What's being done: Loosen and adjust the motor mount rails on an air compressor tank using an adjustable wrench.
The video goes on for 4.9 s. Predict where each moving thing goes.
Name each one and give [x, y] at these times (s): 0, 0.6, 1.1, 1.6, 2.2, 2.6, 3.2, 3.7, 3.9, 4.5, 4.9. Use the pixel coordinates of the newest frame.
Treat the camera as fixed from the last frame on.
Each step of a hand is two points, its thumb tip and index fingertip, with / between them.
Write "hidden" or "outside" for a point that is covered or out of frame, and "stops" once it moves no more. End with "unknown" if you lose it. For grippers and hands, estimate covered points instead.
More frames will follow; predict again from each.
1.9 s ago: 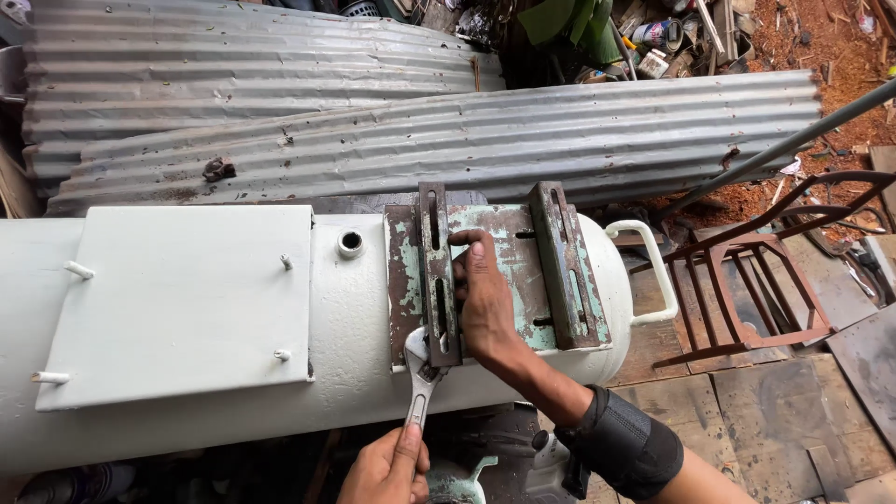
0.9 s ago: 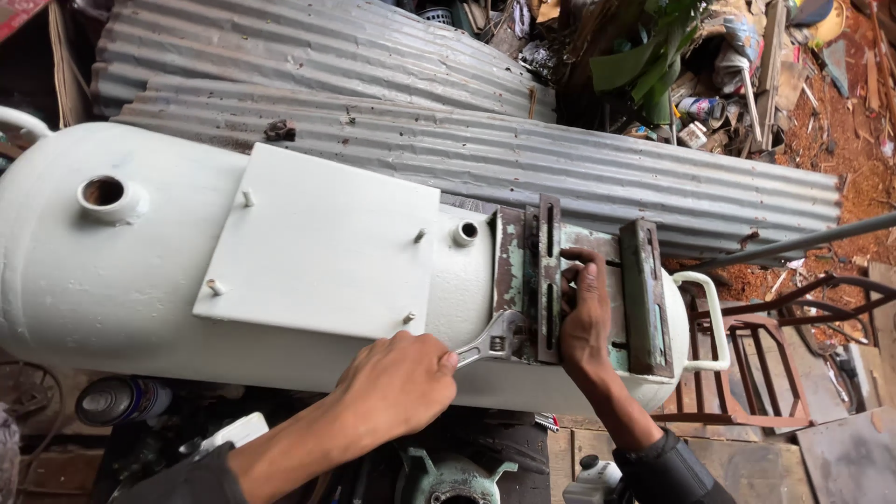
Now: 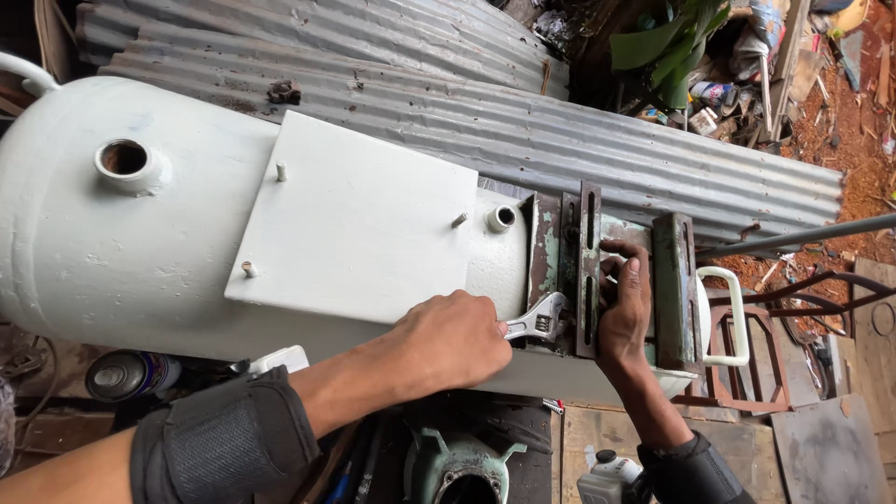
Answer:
silver adjustable wrench: [510, 330] [512, 341] [521, 341] [519, 355] [520, 352] [518, 357] [523, 367] [529, 371] [528, 374] [543, 385] [548, 397]
left hand: [497, 340]/[475, 368] [505, 340]/[476, 364] [504, 367]/[490, 376] [515, 370]/[488, 394] [518, 353]/[487, 379] [512, 360]/[483, 392] [514, 367]/[491, 413] [519, 372]/[501, 431] [518, 377]/[506, 432] [538, 401]/[538, 434] [541, 412]/[546, 447]

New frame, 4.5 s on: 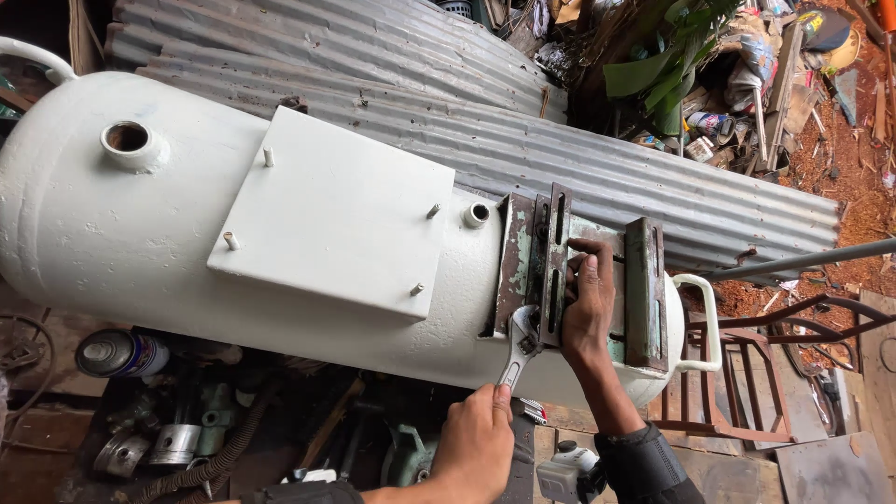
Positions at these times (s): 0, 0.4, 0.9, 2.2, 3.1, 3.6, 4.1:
silver adjustable wrench: [511, 371] [513, 380] [522, 375] [469, 328] [477, 339] [459, 336] [509, 336]
left hand: [504, 385]/[504, 418] [505, 393]/[510, 427] [511, 431]/[512, 448] [455, 338]/[444, 356] [459, 355]/[451, 370] [446, 341]/[428, 369] [488, 339]/[475, 369]
right hand: [592, 257]/[571, 246] [590, 256]/[569, 248] [590, 251]/[568, 243] [589, 252]/[570, 245] [583, 254]/[566, 246] [585, 255]/[566, 246] [572, 328]/[558, 318]

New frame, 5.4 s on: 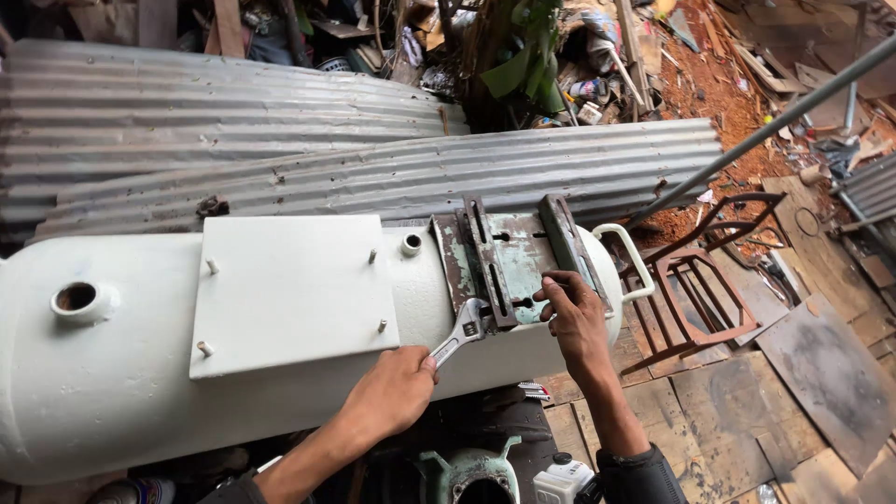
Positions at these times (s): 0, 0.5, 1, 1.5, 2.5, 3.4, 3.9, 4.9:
left hand: [429, 358]/[424, 385] [434, 358]/[427, 378] [442, 386]/[437, 386] [449, 393]/[443, 391] [441, 361]/[429, 393] [440, 364]/[429, 370] [430, 358]/[427, 375] [437, 355]/[427, 364]
right hand: [547, 281]/[541, 276] [540, 254]/[527, 274] [533, 259]/[519, 274] [530, 263]/[518, 277] [522, 263]/[509, 284] [524, 264]/[511, 282] [524, 265]/[514, 284] outside

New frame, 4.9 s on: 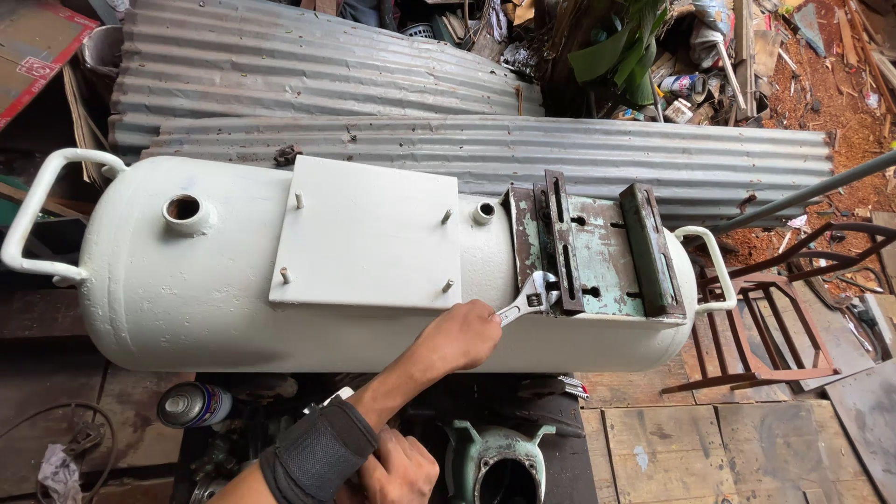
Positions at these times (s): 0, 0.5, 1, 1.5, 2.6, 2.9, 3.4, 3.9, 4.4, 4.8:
left hand: [497, 324]/[484, 332] [491, 314]/[482, 332] [491, 309]/[480, 333] [488, 307]/[477, 327] [502, 321]/[483, 353] [500, 319]/[487, 355] [498, 318]/[487, 358] [501, 316]/[493, 351] [490, 306]/[473, 342] [496, 318]/[475, 333]
right hand: [330, 452]/[357, 437] [317, 457]/[347, 411] [325, 450]/[342, 433] [554, 340]/[547, 338] [574, 211]/[559, 212] [551, 213]/[549, 219] [561, 207]/[552, 219] [549, 211]/[550, 210] [552, 218]/[554, 217] [552, 219]/[553, 218]

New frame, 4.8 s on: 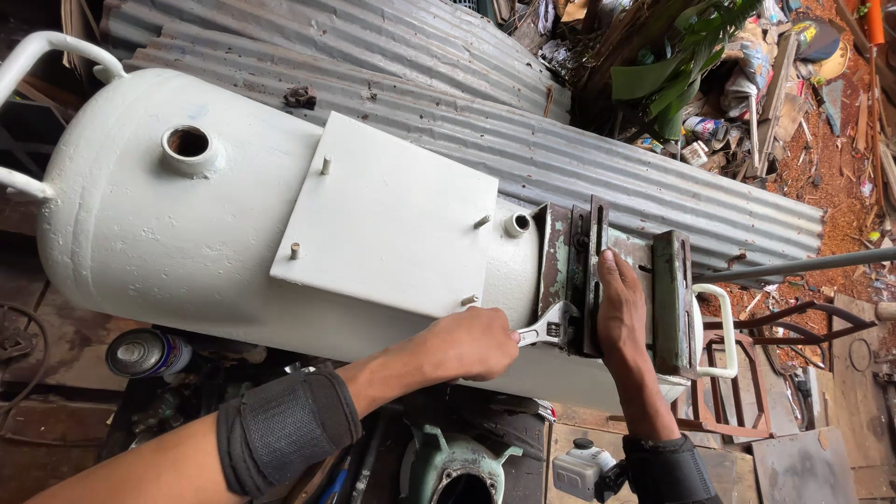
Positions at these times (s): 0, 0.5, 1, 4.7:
silver adjustable wrench: [521, 337] [528, 352] [546, 377] hidden
left hand: [524, 342]/[494, 350] [524, 356]/[500, 383] [545, 387]/[539, 422] unknown
right hand: [611, 255]/[604, 250] [614, 251]/[598, 253] [618, 248]/[593, 266] [702, 319]/[701, 306]

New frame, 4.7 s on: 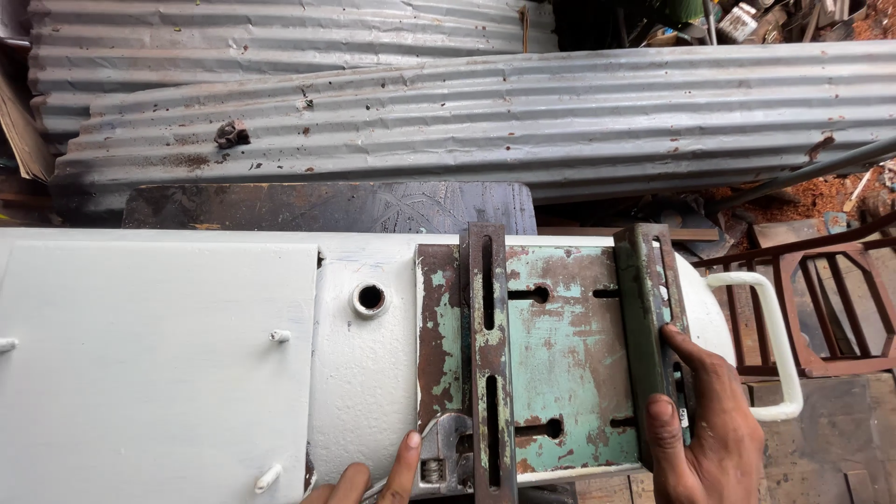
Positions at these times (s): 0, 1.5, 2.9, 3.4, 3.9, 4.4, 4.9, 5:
silver adjustable wrench: hidden [385, 482] [338, 412] [345, 402] [343, 415] [356, 400] [352, 424] [348, 418]
right hand: [659, 385]/[675, 335] [656, 385]/[659, 335] [646, 388]/[654, 339] [645, 386]/[652, 334] [640, 384]/[652, 332] stops

